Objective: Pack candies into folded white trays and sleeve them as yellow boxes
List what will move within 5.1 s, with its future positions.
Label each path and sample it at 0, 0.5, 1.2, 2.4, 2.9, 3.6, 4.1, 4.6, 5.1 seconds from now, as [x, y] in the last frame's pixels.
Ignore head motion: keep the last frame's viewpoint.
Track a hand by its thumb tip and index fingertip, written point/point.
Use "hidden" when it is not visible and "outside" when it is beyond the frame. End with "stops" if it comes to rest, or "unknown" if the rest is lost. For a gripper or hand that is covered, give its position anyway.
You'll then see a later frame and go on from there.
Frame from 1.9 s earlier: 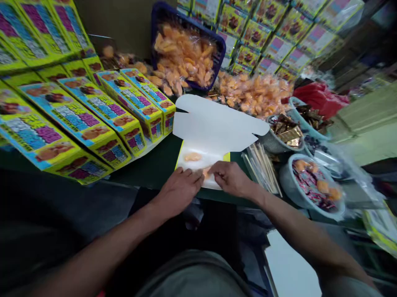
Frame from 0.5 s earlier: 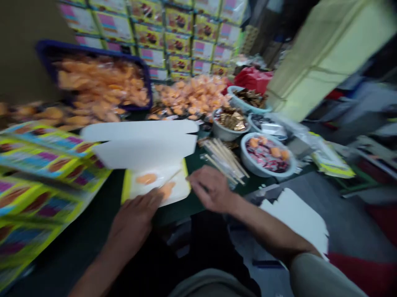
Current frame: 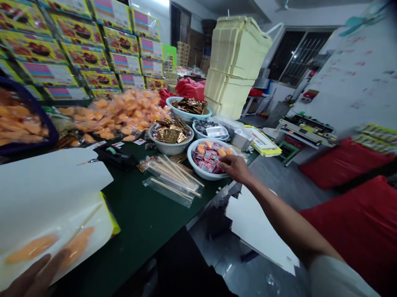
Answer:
small red and blue sachet: hidden hidden [184, 204] [180, 210] [173, 210] [162, 200] [169, 202] [171, 199] [160, 229]
small white and red sachet: hidden hidden hidden hidden hidden [142, 170] [165, 196] [167, 193] [157, 216]
small foil tray: [216, 131] [216, 131] [216, 131] [216, 131] [216, 131] [216, 131] [216, 131] [215, 131] [192, 160]
right hand: [220, 163]/[219, 162] [208, 155]/[211, 158] [222, 163]/[217, 162] [171, 162]/[167, 162] [132, 156]/[134, 152] [139, 166]/[144, 167] [208, 141]/[205, 140] [222, 140]/[220, 139] [204, 171]/[203, 171]

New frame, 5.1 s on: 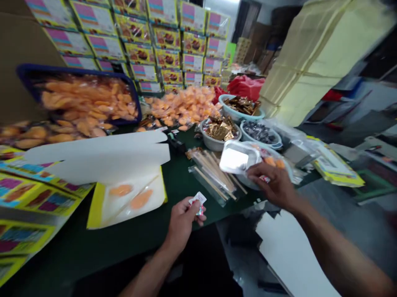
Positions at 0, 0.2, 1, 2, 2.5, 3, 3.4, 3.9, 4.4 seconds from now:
small red and blue sachet: [200, 211] [174, 243] [174, 209] [185, 214] hidden hidden hidden [194, 197] [191, 196]
small white and red sachet: [198, 199] [175, 225] hidden hidden hidden hidden hidden hidden hidden
small foil tray: [239, 158] [202, 199] [184, 214] [184, 208] [182, 210] [186, 203] [184, 205] [185, 197] [187, 200]
left hand: [202, 199]/[203, 206] [181, 228]/[181, 235] [172, 207]/[176, 206] [180, 231]/[187, 224] [183, 231]/[187, 224] [192, 230]/[195, 214] [184, 225]/[192, 207] [185, 214]/[196, 203] [186, 218]/[196, 205]
right hand: [251, 173]/[249, 172] [220, 215]/[216, 217] [205, 220]/[205, 226] [191, 207]/[195, 205] [186, 213]/[186, 211] [196, 202]/[205, 203] [195, 207]/[201, 206] [246, 134]/[244, 134] [248, 131]/[250, 133]

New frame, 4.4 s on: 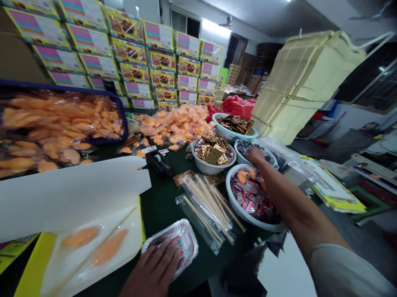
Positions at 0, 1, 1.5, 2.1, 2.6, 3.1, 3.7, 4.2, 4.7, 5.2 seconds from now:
small red and blue sachet: [177, 243] hidden hidden hidden [163, 272] [163, 272] [163, 272] hidden hidden hidden
small foil tray: [172, 247] [169, 247] [172, 248] [166, 267] [166, 267] [166, 267] [166, 267] [170, 254] [168, 273] [168, 276]
round orange candy in clear bag: hidden hidden [242, 176] [246, 190] outside outside [209, 258] [178, 247] [175, 272] [169, 281]
left hand: [168, 279]/[182, 257] [165, 278]/[184, 254] [165, 274]/[187, 253] outside/[181, 282] outside/[188, 296] outside/[164, 278] outside [169, 283]/[181, 253] outside/[175, 278] outside/[174, 280]
right hand: [244, 154]/[246, 156] [185, 250]/[187, 246] [253, 175]/[255, 171] [256, 190]/[261, 193] [272, 196]/[270, 196] outside [211, 257]/[213, 243] [182, 241]/[182, 228] [182, 200]/[188, 192] [181, 163]/[182, 164]

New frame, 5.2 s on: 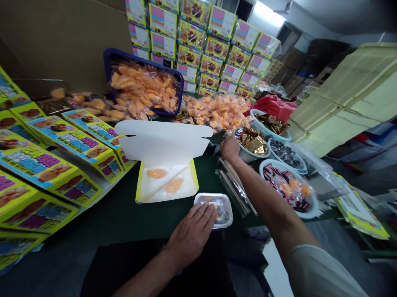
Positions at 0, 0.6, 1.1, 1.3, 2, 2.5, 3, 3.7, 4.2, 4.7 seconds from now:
yellow printed box with white inside: [166, 163] [166, 163] [166, 163] [166, 163] [171, 164] [172, 172] [169, 173] [173, 179] [174, 192] [178, 207]
small foil tray: [213, 210] [214, 208] [214, 208] [214, 208] [212, 213] [186, 199] [165, 198] [166, 220] stops
round orange candy in clear bag: [217, 212] [217, 214] [217, 214] [217, 214] [211, 221] [185, 205] [178, 202] [171, 199] [171, 199] hidden
gold foil sachet: hidden [220, 202] [223, 252] [225, 230] [213, 209] [190, 191] [171, 194] [174, 187] [174, 187] hidden
left hand: [205, 227]/[218, 213] [208, 228]/[193, 197] [219, 243]/[214, 228] [212, 227]/[204, 212] [162, 207]/[171, 195] [160, 230]/[168, 220] [171, 227]/[169, 201] [126, 161]/[120, 154] [133, 191]/[130, 177] [129, 217]/[132, 197]
right hand: [223, 142]/[223, 143] [239, 200]/[237, 193] [235, 277]/[229, 249] [229, 243]/[227, 226] [216, 227]/[207, 203] [189, 215]/[178, 188] [171, 216]/[159, 190] [201, 160]/[207, 164] [198, 182]/[192, 176] [193, 203]/[193, 184]

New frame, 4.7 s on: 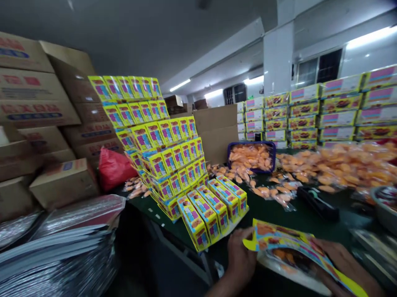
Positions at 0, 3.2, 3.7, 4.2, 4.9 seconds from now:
yellow printed box with white inside: [295, 256] hidden hidden [272, 245] [284, 245]

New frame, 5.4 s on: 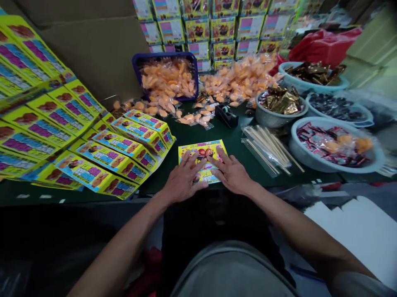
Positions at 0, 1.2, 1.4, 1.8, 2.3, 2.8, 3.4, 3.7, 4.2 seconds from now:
yellow printed box with white inside: [203, 162] [203, 155] [205, 158] [205, 157] [204, 157] [206, 155] [206, 155] stops
left hand: [206, 184]/[206, 160] [193, 162]/[200, 143] [193, 162]/[200, 141] [192, 161]/[202, 146] [194, 159]/[209, 147] [201, 157]/[205, 136] [201, 156]/[207, 140] [201, 156]/[207, 139] [202, 159]/[218, 144]
right hand: [213, 170]/[207, 157] [220, 155]/[209, 136] [218, 144]/[210, 140] [219, 157]/[212, 142] [232, 153]/[222, 133] [235, 142]/[229, 137] [234, 140]/[228, 140] [233, 141]/[228, 140] [234, 146]/[226, 144]

